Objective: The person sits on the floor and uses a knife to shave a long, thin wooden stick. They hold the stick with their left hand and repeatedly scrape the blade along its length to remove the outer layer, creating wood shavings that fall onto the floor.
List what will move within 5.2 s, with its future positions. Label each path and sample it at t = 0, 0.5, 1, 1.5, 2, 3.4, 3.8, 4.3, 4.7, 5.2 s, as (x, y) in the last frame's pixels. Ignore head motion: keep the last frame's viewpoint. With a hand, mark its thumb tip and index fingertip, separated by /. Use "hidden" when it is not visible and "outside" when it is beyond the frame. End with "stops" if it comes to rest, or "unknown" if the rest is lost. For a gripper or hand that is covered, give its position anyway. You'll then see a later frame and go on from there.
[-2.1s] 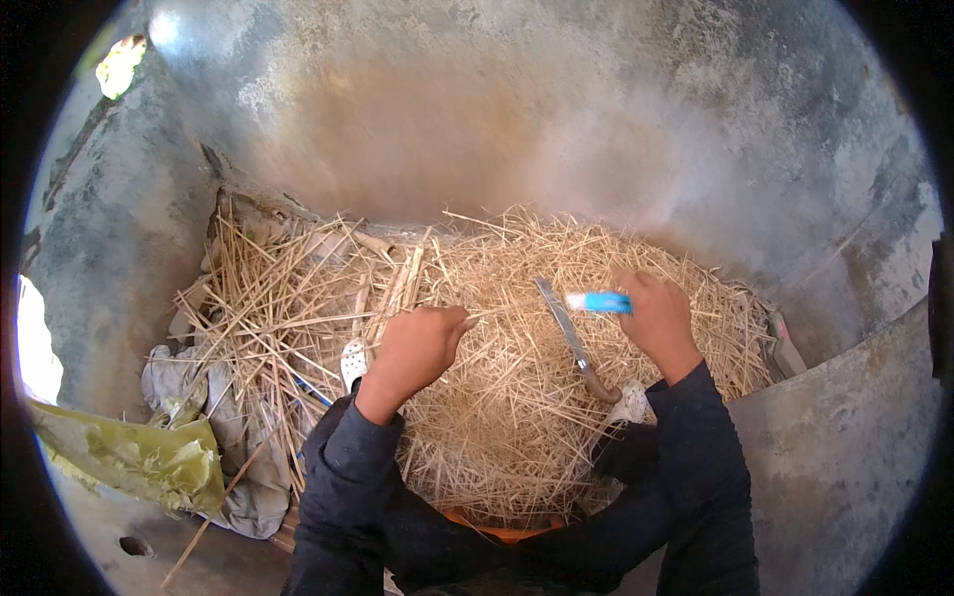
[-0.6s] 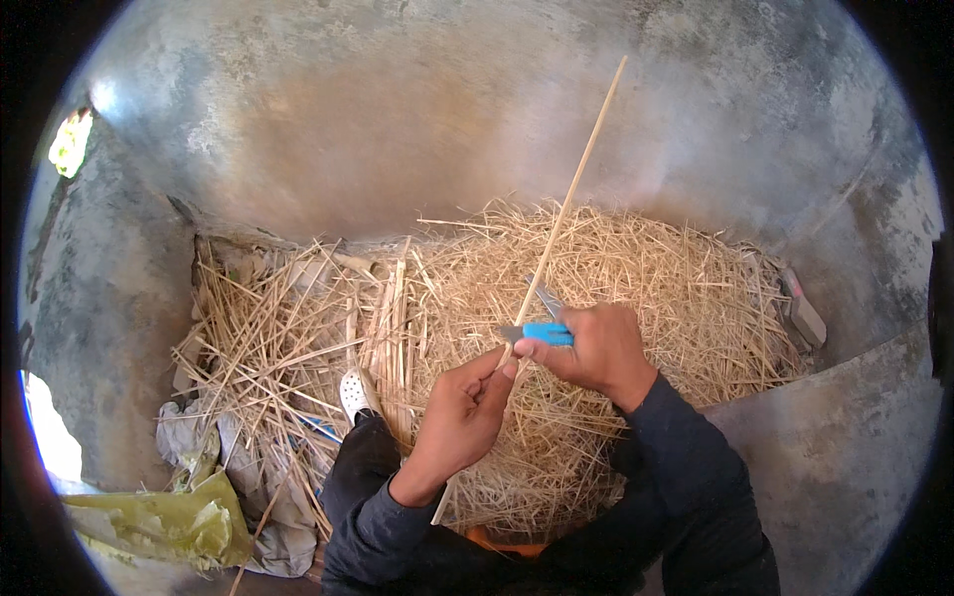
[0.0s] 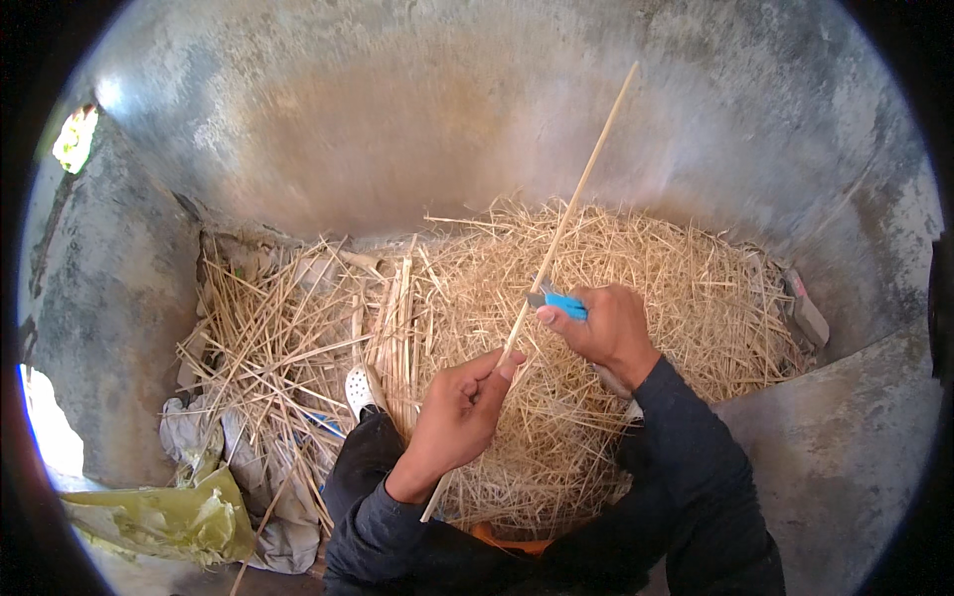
long thin wooden stick: (537, 286) (531, 293) (534, 298) (542, 292) (547, 303) (551, 300) (563, 307) (591, 336) (605, 399) (465, 318)
blue utility knife: (563, 305) (565, 291) (549, 336) (553, 328) (601, 254) (600, 265) (624, 248) (693, 228) (731, 243) (609, 293)
left hand: (509, 369)/(521, 363) (513, 374)/(521, 367) (503, 389)/(511, 380) (505, 393)/(504, 375) (509, 389)/(506, 371) (516, 403)/(512, 374) (507, 432)/(505, 410) (486, 486)/(488, 462) (464, 569)/(469, 558) (449, 431)/(467, 423)
right hand: (534, 321)/(580, 327) (543, 296)/(591, 305) (526, 351)/(576, 346) (538, 328)/(581, 332) (566, 265)/(602, 295) (576, 271)/(616, 289) (605, 245)/(643, 266) (669, 218)/(693, 253) (716, 225)/(727, 262) (593, 296)/(623, 320)

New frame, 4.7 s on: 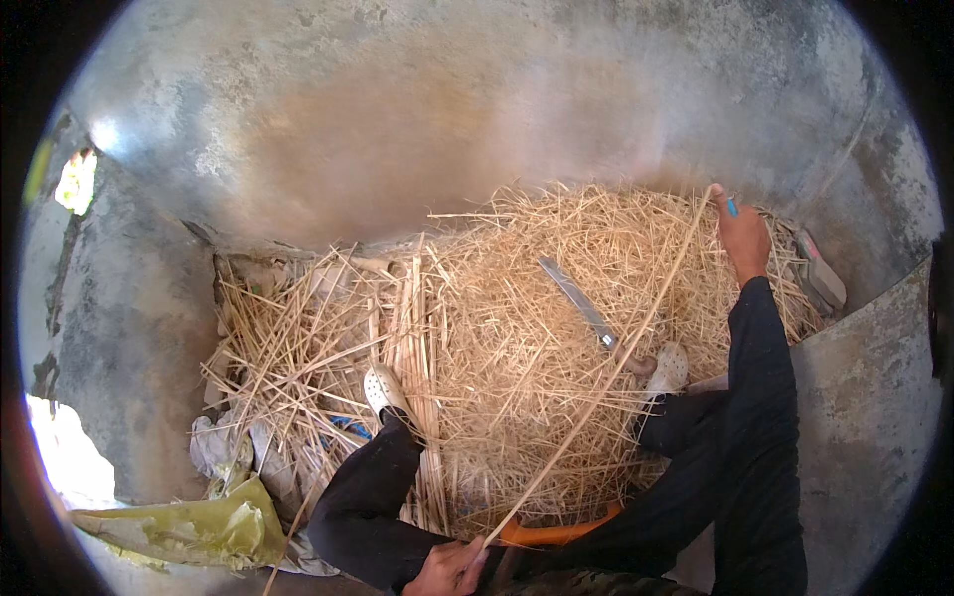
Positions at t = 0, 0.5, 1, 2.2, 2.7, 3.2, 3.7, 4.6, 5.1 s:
long thin wooden stick: (614, 375) (462, 304) (527, 281) (518, 319) (557, 348) (475, 350) (501, 299) (517, 324) (520, 315)
blue utility knife: (730, 206) (604, 266) (556, 301) (565, 265) (622, 217) (692, 217) (529, 368) (531, 369) (552, 348)
left hand: (481, 556)/(487, 544) (455, 415)/(473, 407) (508, 378)/(522, 365) (494, 510)/(496, 500) (502, 562)/(508, 550) (463, 548)/(471, 540) (497, 430)/(511, 411) (505, 461)/(523, 446) (513, 441)/(537, 431)
right hand: (711, 188)/(729, 226) (586, 270)/(623, 293) (529, 333)/(575, 326) (544, 287)/(595, 281) (598, 226)/(640, 236) (670, 199)/(694, 243) (521, 386)/(571, 360) (520, 398)/(565, 371) (535, 384)/(584, 354)

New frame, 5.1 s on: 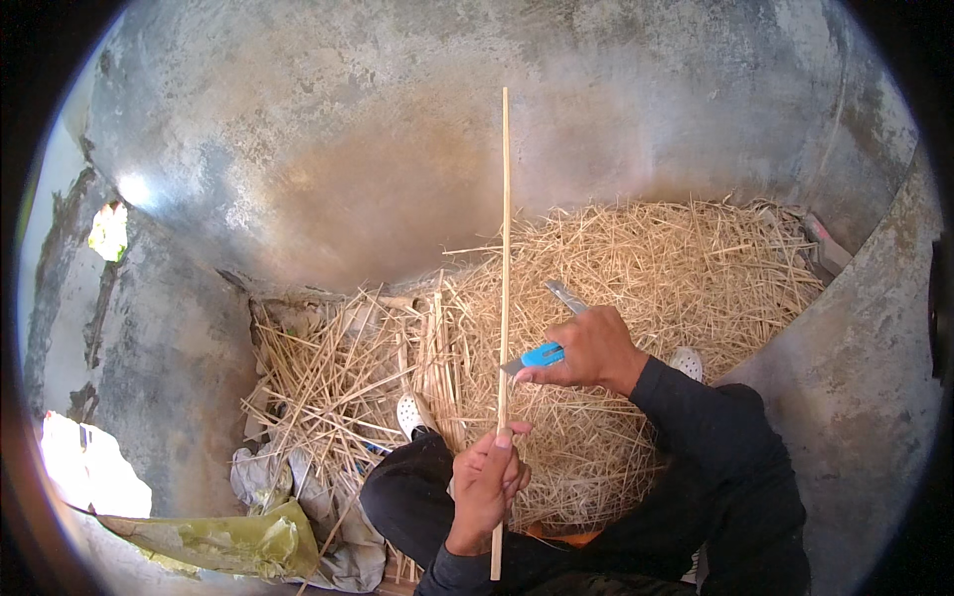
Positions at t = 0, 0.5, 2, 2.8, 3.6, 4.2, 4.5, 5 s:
long thin wooden stick: (504, 328) (507, 331) (513, 338) (532, 347) (555, 342) (587, 371) (515, 399) (511, 320)
blue utility knife: (540, 356) (539, 351) (531, 404) (570, 322) (598, 267) (656, 208) (619, 264) (536, 373)
left hand: (503, 434)/(527, 428) (507, 442)/(531, 435) (505, 473)/(507, 454) (522, 488)/(525, 467) (522, 535)/(520, 537) (499, 575)/(505, 556) (486, 554)/(496, 545) (511, 431)/(532, 425)
right hand: (523, 387)/(572, 360) (523, 376)/(574, 352) (522, 413)/(568, 384) (548, 349)/(595, 323) (576, 278)/(622, 282) (643, 204)/(678, 227) (676, 231)/(709, 252) (527, 397)/(576, 372)

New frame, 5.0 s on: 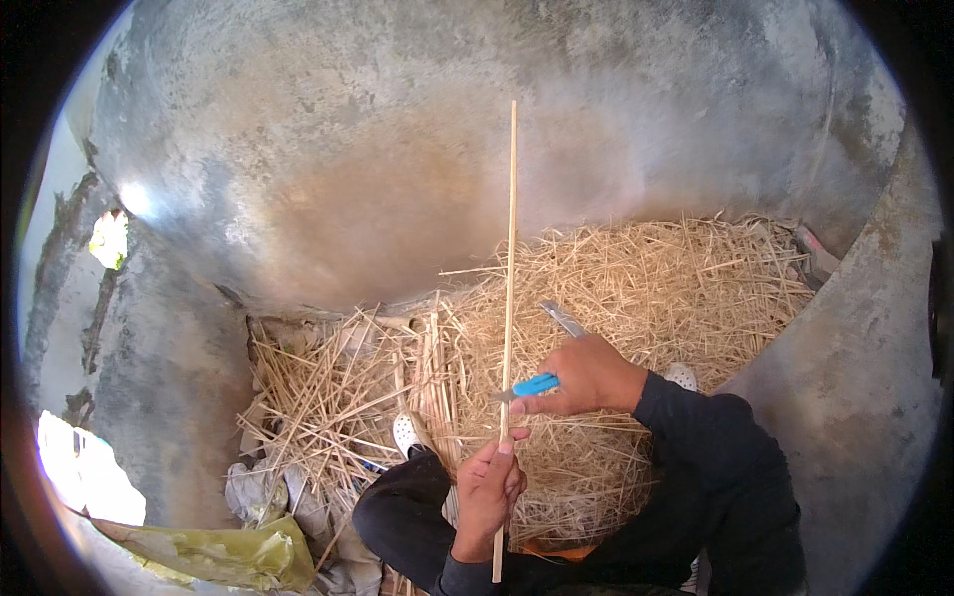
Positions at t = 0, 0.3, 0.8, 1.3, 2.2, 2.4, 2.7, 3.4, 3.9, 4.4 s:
long thin wooden stick: (508, 335) (523, 341) (523, 360) (529, 362) (499, 348) (497, 341) (503, 351) (509, 363) (527, 364) (561, 368)
blue utility knife: (532, 386) (547, 351) (556, 315) (557, 330) (531, 408) (538, 375) (540, 360) (538, 369) (570, 335) (647, 251)
left hand: (509, 442)/(529, 436) (521, 456)/(534, 446) (517, 482)/(520, 469) (512, 513)/(512, 496) (477, 470)/(514, 469) (478, 456)/(516, 457) (482, 459)/(519, 462) (494, 491)/(524, 487) (497, 520)/(525, 517) (486, 571)/(511, 576)
right hand: (524, 409)/(572, 386) (534, 372)/(586, 356) (536, 340)/(579, 334) (535, 355)/(582, 332) (515, 425)/(561, 395) (516, 409)/(563, 384) (518, 402)/(571, 375) (519, 400)/(567, 370) (541, 368)/(590, 344) (610, 252)/(639, 280)

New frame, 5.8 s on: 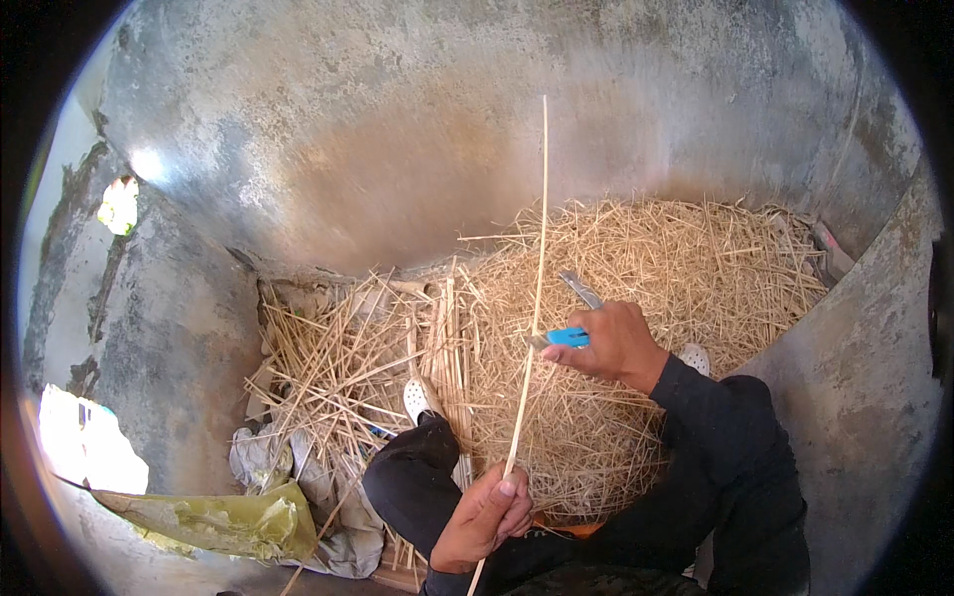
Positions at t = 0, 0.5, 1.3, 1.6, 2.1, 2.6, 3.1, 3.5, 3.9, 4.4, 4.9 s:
long thin wooden stick: (532, 346) (525, 336) (539, 355) (588, 382) (576, 393) (485, 336) (527, 311) (437, 309) (430, 294) (466, 293) (534, 322)
blue utility knife: (565, 338) (550, 372) (587, 278) (636, 225) (604, 276) (567, 332) (550, 352) (553, 370) (563, 365) (622, 279) (562, 325)
left hand: (507, 478)/(523, 496) (520, 493)/(528, 505) (503, 546)/(506, 547) (519, 568)/(521, 565) (476, 566)/(475, 557) (502, 453)/(489, 427) (528, 449)/(517, 411) (469, 375)/(473, 363) (485, 367)/(471, 346) (499, 391)/(481, 364) (527, 414)/(525, 411)
right hand: (540, 376)/(587, 356) (534, 390)/(583, 356) (567, 299)/(612, 280) (611, 235)/(656, 254) (693, 197)/(707, 233) (558, 357)/(587, 342) (537, 365)/(581, 350) (541, 397)/(588, 362) (567, 397)/(604, 360) (598, 308)/(632, 302) (546, 369)/(591, 345)

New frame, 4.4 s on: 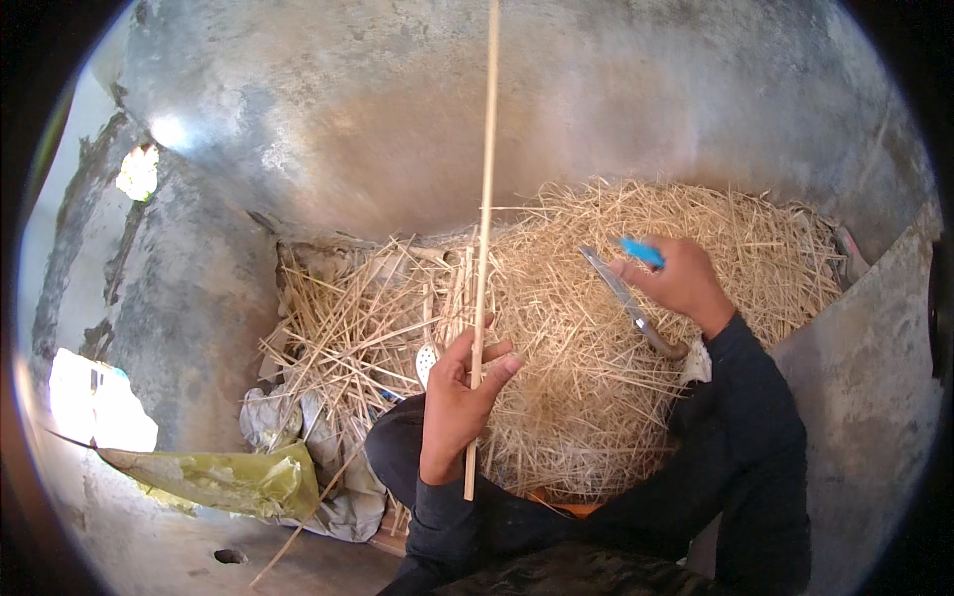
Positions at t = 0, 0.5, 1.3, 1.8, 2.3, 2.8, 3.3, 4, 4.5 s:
long thin wooden stick: (484, 253) (550, 286) (539, 300) (541, 308) (537, 321) (556, 320) (544, 333) (529, 264) (538, 285)
blue utility knife: (641, 252) (578, 292) (560, 344) (568, 334) (578, 286) (612, 221) (705, 207) (549, 344) (568, 291)
left hand: (510, 353)/(494, 325) (537, 379)/(535, 376) (522, 427)/(528, 415) (513, 454)/(515, 435) (507, 473)/(511, 455) (504, 505)/(505, 496) (484, 520)/(488, 504) (516, 400)/(505, 366) (517, 421)/(507, 388)
right hand: (614, 278)/(650, 277) (559, 334)/(606, 316) (553, 351)/(602, 329) (547, 366)/(602, 338) (563, 306)/(607, 303) (593, 234)/(638, 236) (678, 189)/(704, 232) (538, 353)/(589, 325) (541, 334)/(595, 301)

